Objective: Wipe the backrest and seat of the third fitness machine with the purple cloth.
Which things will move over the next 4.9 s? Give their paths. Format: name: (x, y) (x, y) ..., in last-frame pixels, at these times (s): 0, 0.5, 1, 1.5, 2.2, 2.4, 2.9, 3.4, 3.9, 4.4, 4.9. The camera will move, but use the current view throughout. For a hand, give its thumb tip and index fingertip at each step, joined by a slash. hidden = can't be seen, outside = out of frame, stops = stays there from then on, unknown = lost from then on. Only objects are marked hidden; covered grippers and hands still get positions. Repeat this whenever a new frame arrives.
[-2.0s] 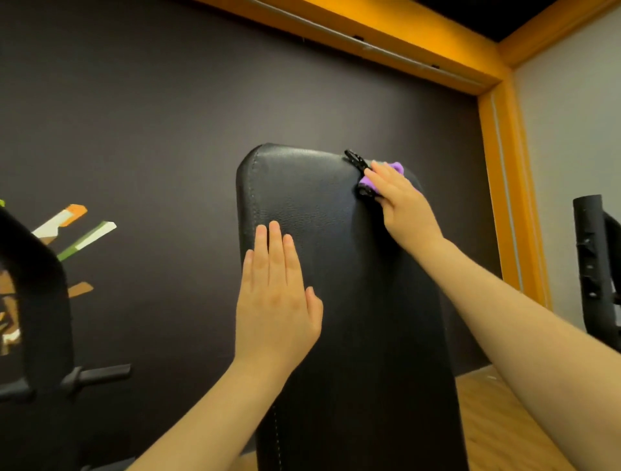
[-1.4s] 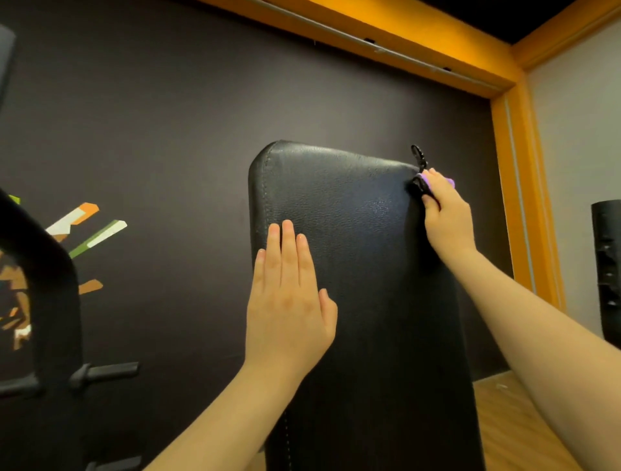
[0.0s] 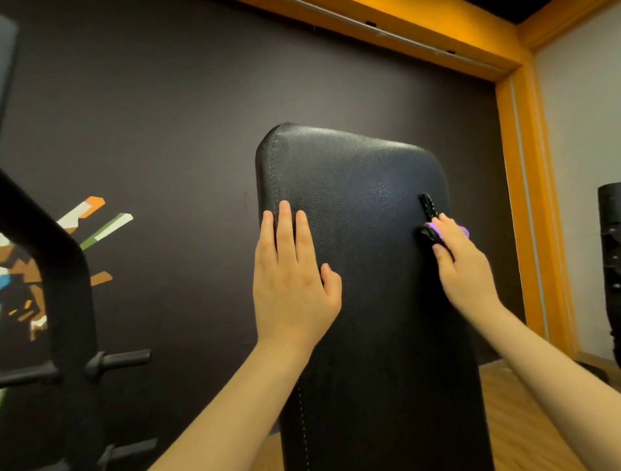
purple cloth with black trim: (440, 231) (441, 246) (456, 300) (471, 353) outside outside (492, 462) (441, 269) (388, 183) (436, 148) (454, 185)
left hand: (322, 261)/(293, 215) (324, 260)/(293, 214) (323, 265)/(295, 219) (324, 264)/(295, 219) (323, 265)/(297, 220) (324, 265)/(297, 219) (322, 266)/(296, 219) (321, 269)/(295, 221) (322, 267)/(295, 222) (391, 234)/(386, 175) (392, 247)/(388, 189)
right hand: (435, 246)/(432, 218) (432, 260)/(436, 228) (443, 317)/(449, 286) (457, 368)/(471, 337) outside outside outside/(490, 441) (432, 279)/(435, 249) (381, 200)/(378, 167) (437, 161)/(437, 137) (450, 187)/(450, 171)

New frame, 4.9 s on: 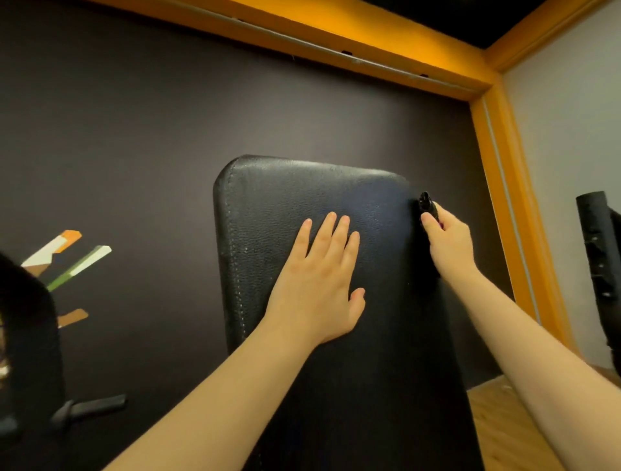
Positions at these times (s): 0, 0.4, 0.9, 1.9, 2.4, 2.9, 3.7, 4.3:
purple cloth with black trim: (429, 209) (433, 216) (441, 245) (463, 341) (483, 409) (489, 441) (484, 431) outside
left hand: (365, 282)/(357, 219) (363, 288)/(350, 228) (366, 282)/(356, 219) (358, 286)/(347, 232) (360, 285)/(349, 231) (358, 286)/(348, 233) stops
right hand: (425, 212)/(424, 194) (427, 222)/(414, 223) (432, 247)/(424, 246) (450, 336)/(458, 313) (469, 406)/(473, 386) (473, 437)/(477, 418) (476, 432)/(476, 411) outside

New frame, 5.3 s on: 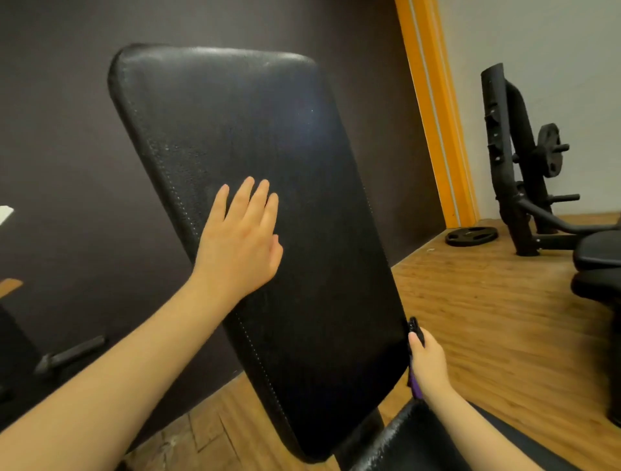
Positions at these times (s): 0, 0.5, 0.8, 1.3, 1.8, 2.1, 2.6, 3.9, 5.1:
purple cloth with black trim: (414, 359) (403, 386) (380, 418) (362, 441) (348, 466) outside outside (128, 63) (143, 161)
left hand: (270, 237)/(265, 194) (259, 265)/(256, 223) (260, 263)/(255, 222) (257, 264)/(255, 223) (258, 266)/(255, 225) (260, 267)/(255, 226) (249, 318)/(242, 269) (239, 289)/(177, 261) (238, 290)/(181, 266)
right hand: (412, 332)/(404, 325) (412, 358)/(412, 348) (392, 388)/(384, 389) (374, 410)/(365, 413) (356, 430)/(344, 434) (323, 462)/(310, 459) (321, 469)/(299, 462) (122, 91)/(95, 70) (170, 198)/(157, 190)

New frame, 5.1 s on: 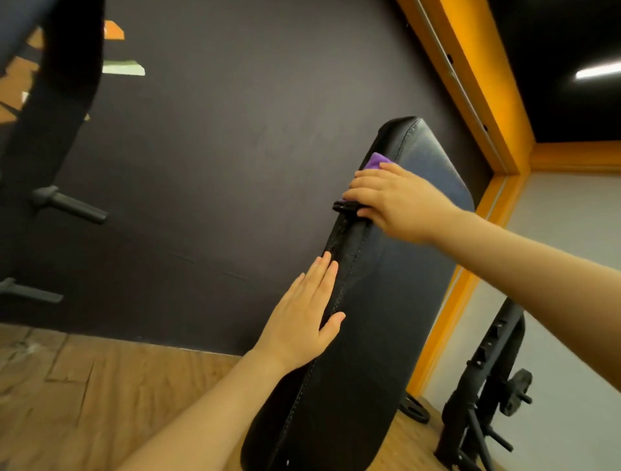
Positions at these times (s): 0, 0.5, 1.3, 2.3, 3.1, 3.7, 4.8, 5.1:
purple cloth with black trim: (370, 179) (368, 193) (336, 288) (322, 318) (333, 310) (292, 400) (291, 440) (302, 453)
left hand: (347, 306)/(336, 258) (338, 409)/(321, 339) (302, 428)/(292, 366) (287, 450)/(286, 388) outside/(269, 446) outside outside outside
right hand: (362, 211)/(352, 197) (353, 220)/(348, 207) (303, 331)/(300, 315) (288, 359)/(287, 343) (295, 341)/(291, 323) (266, 465)/(254, 431) (306, 453)/(299, 420) outside/(290, 440)

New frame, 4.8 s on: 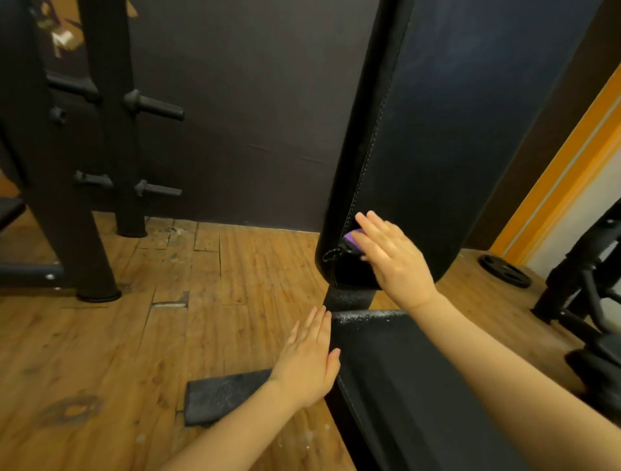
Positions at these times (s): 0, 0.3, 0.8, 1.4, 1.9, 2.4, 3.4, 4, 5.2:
purple cloth with black trim: (353, 244) (368, 260) (400, 155) (350, 273) (388, 285) (375, 333) (357, 336) (334, 319) (363, 309)
left hand: (338, 344)/(330, 306) (339, 342)/(332, 304) (338, 343)/(333, 306) (338, 344)/(332, 309) (336, 345)/(332, 309) (339, 346)/(332, 307) (347, 364)/(329, 307) (344, 374)/(323, 306) (341, 369)/(323, 308)
right hand: (368, 255)/(358, 227) (379, 292)/(355, 247) (396, 183)/(399, 138) (364, 306)/(325, 278) (404, 324)/(371, 297) (368, 355)/(353, 323) (364, 355)/(343, 334) (338, 325)/(325, 305) (359, 324)/(347, 308)

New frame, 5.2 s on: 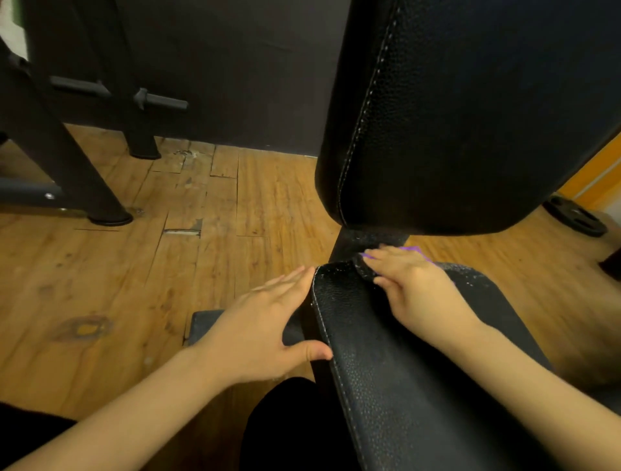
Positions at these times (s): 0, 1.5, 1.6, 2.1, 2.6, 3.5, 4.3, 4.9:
purple cloth with black trim: (386, 260) (395, 272) (412, 273) (421, 271) (440, 271) (442, 268) (387, 279) (400, 269)
left hand: (336, 357)/(323, 257) (356, 324)/(343, 249) (356, 325)/(344, 249) (353, 320)/(346, 258) (348, 316)/(347, 267) (353, 319)/(352, 259) (350, 330)/(336, 245) (358, 331)/(336, 243)
right hand: (379, 281)/(363, 258) (409, 290)/(385, 265) (402, 294)/(383, 269) (410, 285)/(396, 266) (441, 288)/(423, 267) (452, 282)/(429, 262) (410, 321)/(370, 283) (383, 284)/(357, 245)

